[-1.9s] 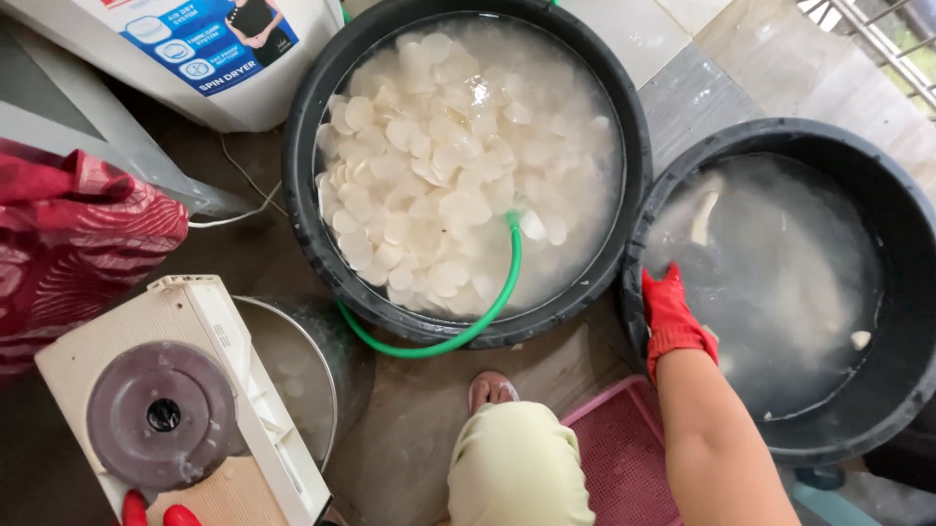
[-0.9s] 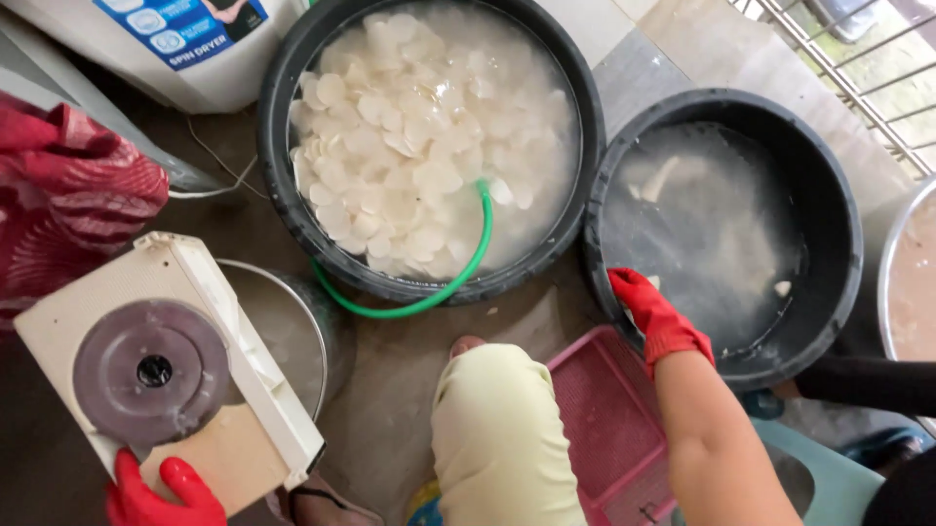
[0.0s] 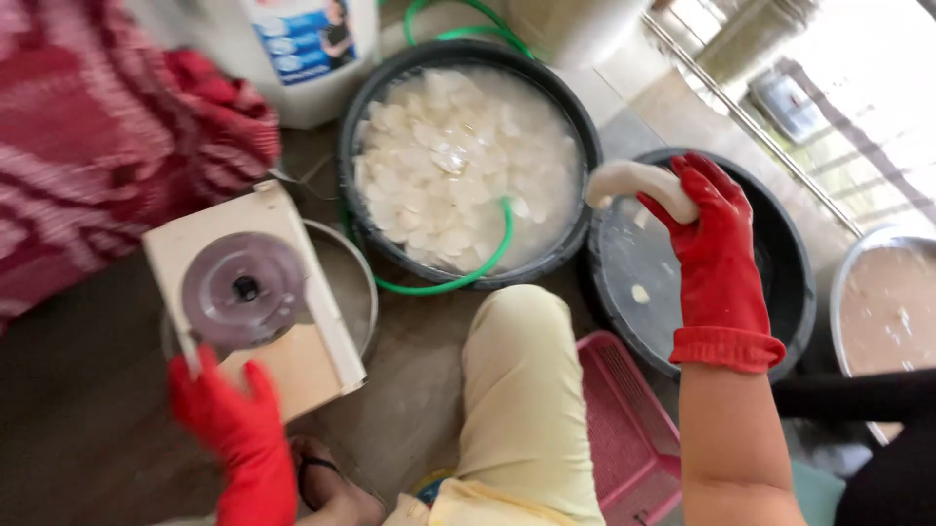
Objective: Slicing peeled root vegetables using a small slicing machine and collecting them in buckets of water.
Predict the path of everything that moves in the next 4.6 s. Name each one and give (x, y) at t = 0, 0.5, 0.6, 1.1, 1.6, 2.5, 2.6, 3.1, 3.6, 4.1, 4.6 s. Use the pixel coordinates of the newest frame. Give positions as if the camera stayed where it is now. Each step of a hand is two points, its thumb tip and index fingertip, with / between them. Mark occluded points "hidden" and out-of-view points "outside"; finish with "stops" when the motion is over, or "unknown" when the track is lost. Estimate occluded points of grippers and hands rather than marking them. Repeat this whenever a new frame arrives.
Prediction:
long peeled white root vegetable: (643, 183) (257, 312) (225, 343) (225, 378) (242, 408) (272, 402) (281, 398) (290, 384) (284, 377) stops
left hand: (251, 367)/(208, 345) (275, 314)/(292, 311) (236, 349)/(266, 341) (215, 408)/(255, 400) (262, 410)/(226, 394) (309, 440)/(260, 407) (317, 440)/(274, 413) (330, 427)/(287, 403) (326, 418)/(280, 394) (323, 414)/(280, 391) (319, 409)/(270, 388)
right hand: (685, 178)/(689, 158) (276, 389)/(255, 328) (264, 428)/(241, 383) (316, 313)/(323, 284) (283, 303)/(329, 260) (287, 294)/(322, 262) (286, 294)/(322, 263) (285, 294)/(320, 263) (282, 296)/(320, 264) (270, 303)/(317, 261) (274, 306)/(315, 261)

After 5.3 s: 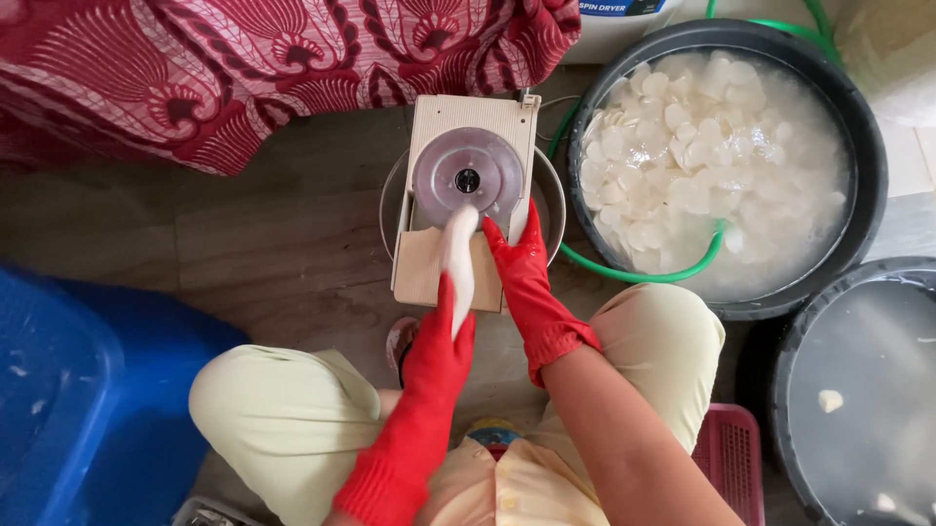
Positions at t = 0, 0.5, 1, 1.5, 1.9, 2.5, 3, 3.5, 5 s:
long peeled white root vegetable: (459, 270) (460, 274) (459, 271) (457, 267) (458, 246) (459, 263) (460, 259) (460, 254) (463, 243)
left hand: (470, 320)/(443, 279) (475, 325)/(455, 284) (474, 322)/(451, 283) (470, 322)/(445, 275) (473, 291)/(443, 251) (474, 313)/(447, 267) (475, 310)/(448, 266) (475, 306)/(448, 259) (474, 289)/(449, 242)

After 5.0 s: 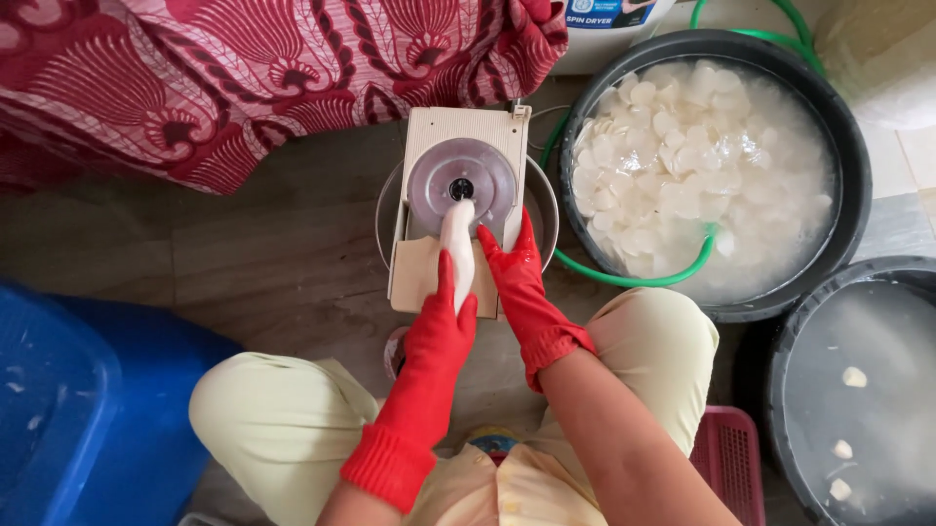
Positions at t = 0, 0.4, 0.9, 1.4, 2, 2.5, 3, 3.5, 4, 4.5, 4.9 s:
long peeled white root vegetable: (459, 254) (464, 263) (464, 263) (463, 260) (461, 254) (463, 257) (461, 249) (460, 248) (463, 250) (458, 249) (458, 275)
left hand: (471, 299)/(446, 254) (479, 308)/(452, 264) (481, 309)/(453, 266) (475, 303)/(449, 261) (474, 296)/(448, 254) (475, 299)/(448, 256) (475, 291)/(449, 247) (477, 287)/(449, 244) (477, 291)/(451, 246) (470, 287)/(445, 243) (473, 319)/(446, 276)

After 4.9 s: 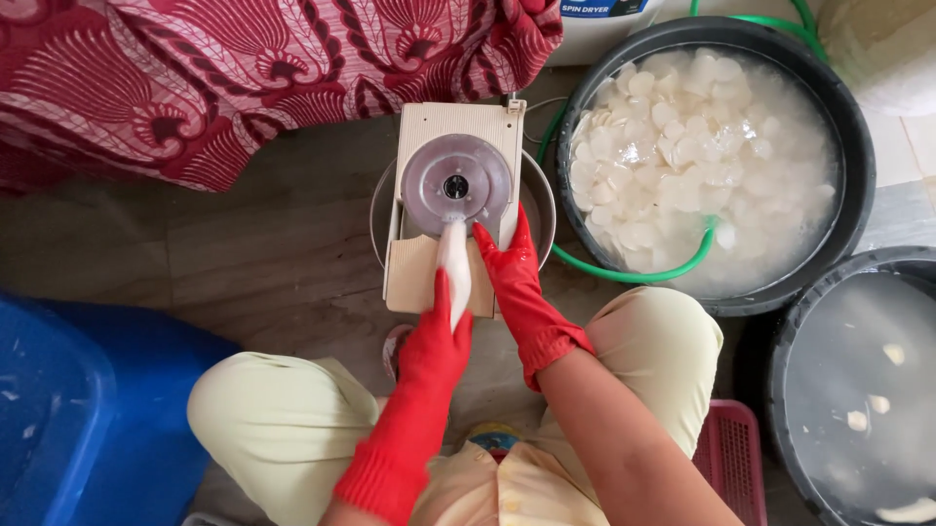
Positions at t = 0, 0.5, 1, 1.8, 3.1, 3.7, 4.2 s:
long peeled white root vegetable: (455, 273) (456, 279) (457, 283) (455, 268) (458, 273) (462, 249) (458, 250)
left hand: (470, 318)/(443, 275) (469, 322)/(443, 279) (469, 327)/(445, 283) (469, 313)/(444, 267) (468, 314)/(447, 268) (473, 282)/(452, 237) (469, 284)/(446, 239)

